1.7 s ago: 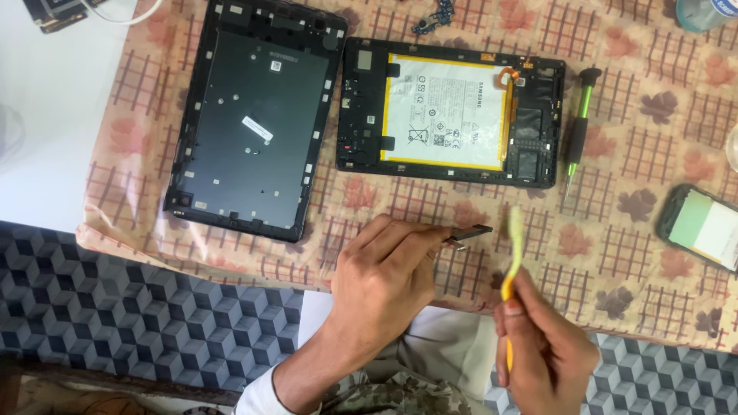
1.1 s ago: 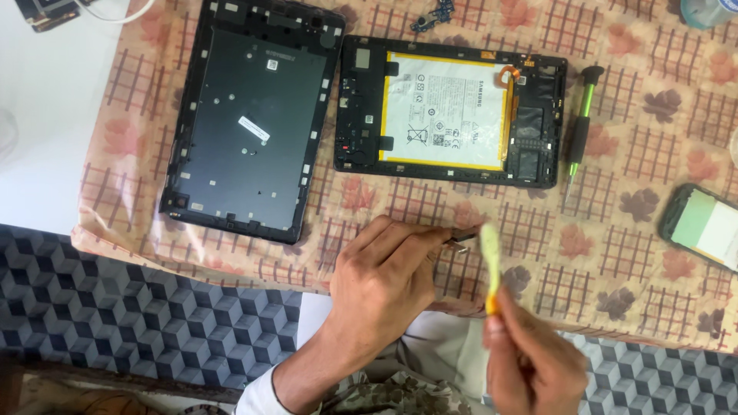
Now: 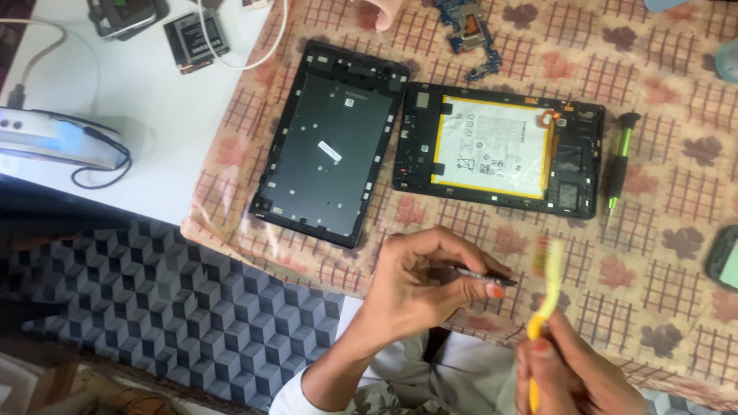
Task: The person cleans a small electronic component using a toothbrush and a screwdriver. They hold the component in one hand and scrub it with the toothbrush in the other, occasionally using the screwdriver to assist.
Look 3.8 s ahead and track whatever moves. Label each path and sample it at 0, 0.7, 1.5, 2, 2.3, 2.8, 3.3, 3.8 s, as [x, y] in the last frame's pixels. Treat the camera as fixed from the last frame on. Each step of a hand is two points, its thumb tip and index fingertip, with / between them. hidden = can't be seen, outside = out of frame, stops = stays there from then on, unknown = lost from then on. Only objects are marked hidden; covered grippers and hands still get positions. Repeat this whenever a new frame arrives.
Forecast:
yellow toothbrush: [536, 327] [498, 334] [503, 325] [602, 250] [584, 235] stops
green and black screwdriver: [618, 171] [618, 171] [618, 171] [618, 171] [635, 173] [632, 269] [542, 313] [538, 318]
small black electronic component: [479, 276] [466, 264] [469, 262] [473, 258] [491, 261] [484, 263] [476, 254] [477, 254]
left hand: [489, 284]/[480, 268] [459, 255]/[458, 259] [459, 254]/[455, 259] [476, 257]/[462, 249] [489, 271]/[503, 250] [470, 259]/[489, 252] [471, 248]/[475, 244] [464, 245]/[474, 246]
right hand: [532, 353]/[533, 301] [501, 356]/[507, 322] [505, 342]/[511, 314] [609, 278]/[617, 251] [635, 208]/[647, 181] [622, 275]/[657, 265] [521, 300]/[519, 293] [509, 302]/[506, 297]

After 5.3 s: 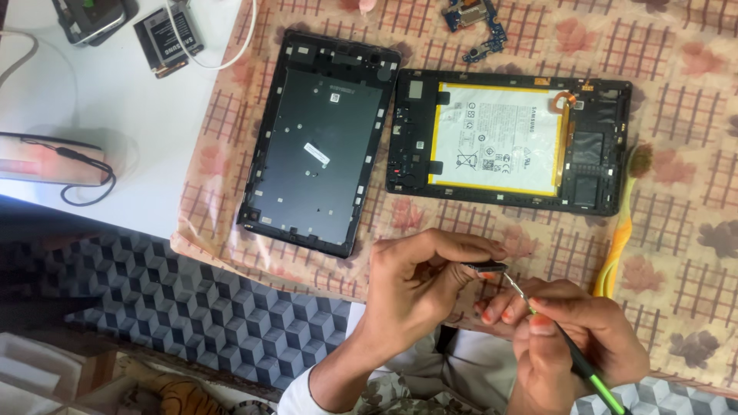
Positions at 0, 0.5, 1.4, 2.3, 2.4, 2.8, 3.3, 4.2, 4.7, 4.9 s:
yellow toothbrush: [620, 234] [620, 234] [620, 234] [620, 234] [620, 234] [620, 234] [620, 234] [620, 234] [646, 233] [654, 269]
green and black screwdriver: [573, 355] [560, 350] [567, 352] [580, 359] [578, 359] [593, 344] [563, 318] [729, 162] stops
small black electronic component: [482, 267] [483, 266] [485, 268] [488, 273] [488, 273] [486, 261] [489, 266] [492, 285] [489, 270] [477, 256]
left hand: [474, 255]/[480, 253] [473, 254]/[482, 254] [476, 257]/[484, 256] [472, 260]/[486, 261] [471, 260]/[488, 260] [495, 272]/[501, 245] [486, 277]/[503, 256] [505, 293]/[513, 279] [494, 277]/[507, 259] [484, 263]/[491, 249]
right hand: [541, 317]/[540, 315] [529, 317]/[525, 304] [527, 320]/[518, 309] [542, 318]/[539, 311] [543, 317]/[539, 312] [584, 317]/[570, 299] [526, 276]/[555, 269] [715, 235]/[731, 245] [630, 258]/[665, 249] [629, 289]/[635, 265]

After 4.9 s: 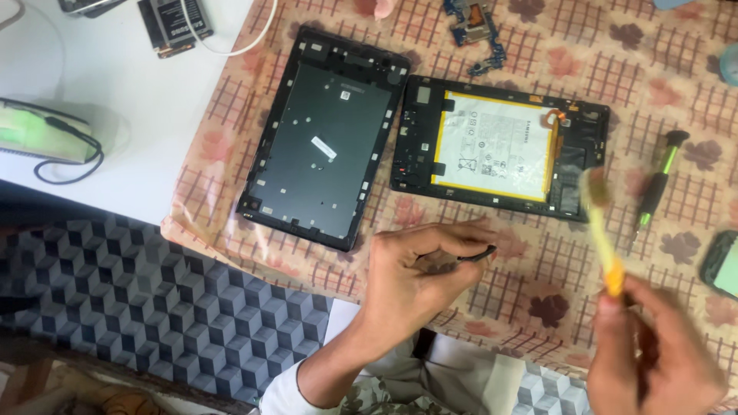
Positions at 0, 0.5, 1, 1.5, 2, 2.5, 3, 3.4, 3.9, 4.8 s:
yellow toothbrush: [613, 274] [516, 294] [502, 305] [514, 302] [487, 323] [646, 354] [530, 350] [517, 302] [509, 308] [508, 331]
small black electronic component: [470, 256] [474, 254] [467, 260] [475, 261] [435, 258] [433, 259] [470, 270] [464, 265] [466, 266] [455, 264]
left hand: [477, 262]/[484, 250] [476, 259]/[479, 239] [475, 263]/[479, 241] [475, 268]/[478, 246] [451, 253]/[439, 255] [445, 257]/[431, 258] [481, 273]/[486, 259] [475, 268]/[475, 251] [475, 270]/[475, 251] [461, 270]/[453, 249]
right hand: [592, 293]/[597, 272] [517, 326]/[524, 302] [502, 326]/[514, 300] [505, 331]/[508, 304] [517, 347]/[514, 319] [637, 390]/[636, 372] [540, 365]/[550, 334] [509, 325]/[518, 294] [502, 332]/[511, 304] [508, 349]/[518, 318]

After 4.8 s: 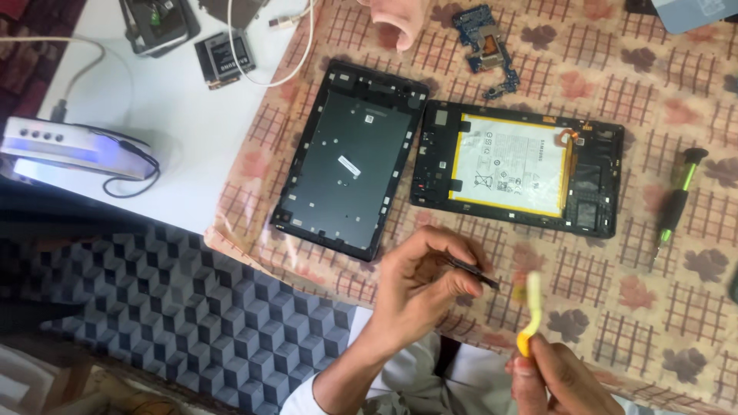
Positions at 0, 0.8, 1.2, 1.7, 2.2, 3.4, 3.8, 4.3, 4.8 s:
yellow toothbrush: [525, 344] [490, 355] [479, 356] [491, 338] [488, 317] [500, 313] [487, 333] [511, 323] [506, 329]
small black electronic component: [470, 271] [463, 261] [472, 257] [467, 241] [505, 255] [494, 254] [494, 248] [514, 262] [474, 242]
left hand: [476, 277]/[468, 257] [446, 255]/[446, 255] [456, 250]/[455, 252] [462, 240]/[464, 243] [487, 246]/[482, 245] [482, 252]/[487, 248] [479, 246]/[482, 243] [497, 260]/[503, 253] [463, 242]/[461, 234]
right hand: [525, 362]/[534, 330] [482, 361]/[497, 343] [465, 362]/[476, 338] [489, 352]/[506, 333] [488, 351]/[501, 326] [500, 352]/[514, 323] [493, 350]/[504, 324] [518, 340]/[532, 309] [507, 350]/[524, 320]

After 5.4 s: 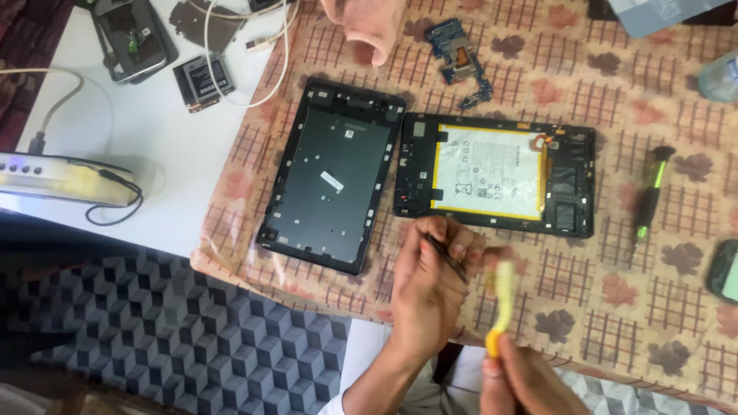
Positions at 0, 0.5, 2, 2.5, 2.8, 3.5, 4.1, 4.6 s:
yellow toothbrush: [495, 341] [476, 330] [529, 322] [509, 306] [497, 308] [479, 334] [479, 321] [481, 323]
small black electronic component: [446, 256] [433, 268] [485, 226] [490, 244] [491, 242] [478, 244] [486, 243] [491, 251]
left hand: [424, 243]/[444, 240] [398, 217]/[431, 247] [454, 231]/[481, 208] [462, 238]/[499, 226] [462, 245]/[493, 215] [455, 254]/[476, 225] [448, 245]/[481, 211] [454, 251]/[500, 224]
right hand: [503, 368]/[519, 335] [471, 347]/[471, 322] [542, 337]/[551, 313] [512, 324]/[520, 296] [506, 326]/[511, 297] [478, 344]/[484, 317] [475, 343]/[483, 313] [500, 340]/[501, 311]

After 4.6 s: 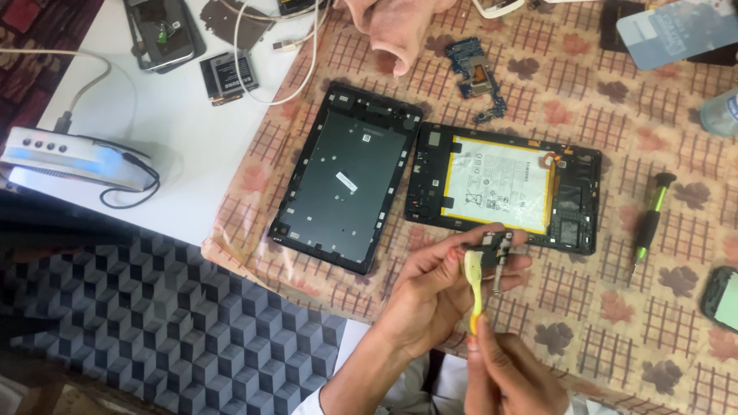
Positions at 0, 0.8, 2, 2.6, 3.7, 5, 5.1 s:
yellow toothbrush: [475, 325] [503, 300] [488, 311] [500, 300] [464, 319] [510, 301] [489, 315]
small black electronic component: [490, 252] [483, 252] [473, 250] [487, 265] [475, 248] [476, 251] [470, 254]
left hand: [455, 252]/[499, 228] [455, 253]/[494, 224] [466, 262]/[485, 224] [465, 256]/[498, 229] [401, 244]/[474, 222] [447, 234]/[488, 223] [444, 234]/[483, 219]
right hand: [493, 342]/[495, 313] [485, 332]/[483, 311] [490, 332]/[495, 307] [495, 326]/[505, 300] [507, 329]/[498, 309] [504, 340]/[501, 302] [509, 340]/[509, 305]

